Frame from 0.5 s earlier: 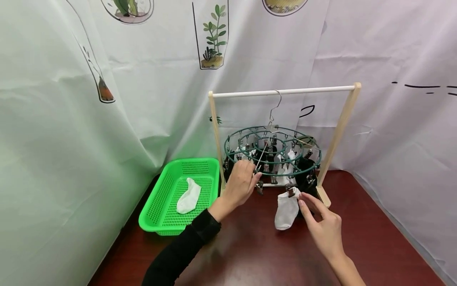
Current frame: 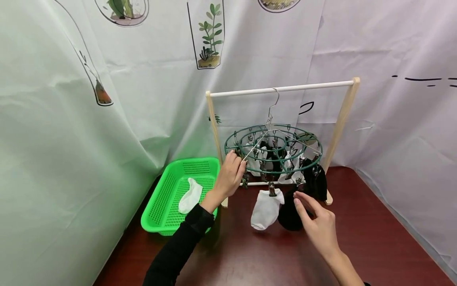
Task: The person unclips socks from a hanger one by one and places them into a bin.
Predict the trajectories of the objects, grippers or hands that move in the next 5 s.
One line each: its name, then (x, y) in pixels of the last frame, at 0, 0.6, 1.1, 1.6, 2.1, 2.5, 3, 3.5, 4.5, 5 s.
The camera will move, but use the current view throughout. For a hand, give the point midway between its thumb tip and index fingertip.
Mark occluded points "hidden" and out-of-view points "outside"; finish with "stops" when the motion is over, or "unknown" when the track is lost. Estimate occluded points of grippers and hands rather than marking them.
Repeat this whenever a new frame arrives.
white sock: (266, 210) (266, 210) (258, 206) (252, 221) (254, 223) (249, 226) (207, 200) (194, 179) (197, 196) (188, 199)
left hand: (243, 167) (243, 166) (264, 202) (263, 211) (264, 213) (258, 214) (214, 187) (202, 167) (200, 189) (225, 151)
right hand: (298, 198) (266, 184) (264, 185) (264, 186) (263, 186) (267, 183) (270, 187) (273, 187) stops

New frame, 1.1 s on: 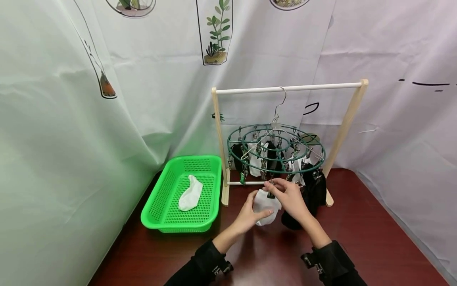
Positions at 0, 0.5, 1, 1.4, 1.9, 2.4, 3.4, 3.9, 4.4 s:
white sock: (266, 207) (258, 222) (260, 224) (254, 226) (213, 199) (198, 177) (198, 194) (192, 197) (192, 197)
left hand: (267, 203) (266, 211) (267, 213) (261, 214) (217, 186) (204, 165) (201, 187) (229, 149) (271, 172)
right hand: (268, 185) (268, 187) (267, 186) (271, 183) (274, 187) (277, 188) (275, 188) (279, 186) (299, 196)

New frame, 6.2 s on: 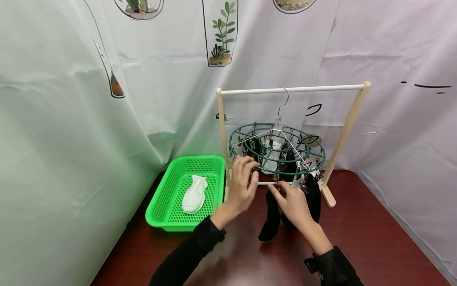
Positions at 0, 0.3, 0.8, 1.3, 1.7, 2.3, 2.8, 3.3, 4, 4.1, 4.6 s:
black sock: (271, 217) (271, 217) (272, 218) (265, 222) (266, 223) (264, 223) (216, 185) (198, 192) (193, 198) stops
left hand: (260, 171) (271, 198) (280, 214) (271, 214) (272, 217) (268, 217) (221, 177) (206, 179) (193, 192) (194, 192) (232, 158)
right hand: (274, 189) (276, 188) (278, 188) (282, 195) (284, 195) (286, 194) (290, 195) (289, 197) (290, 198) (289, 198) (284, 198)

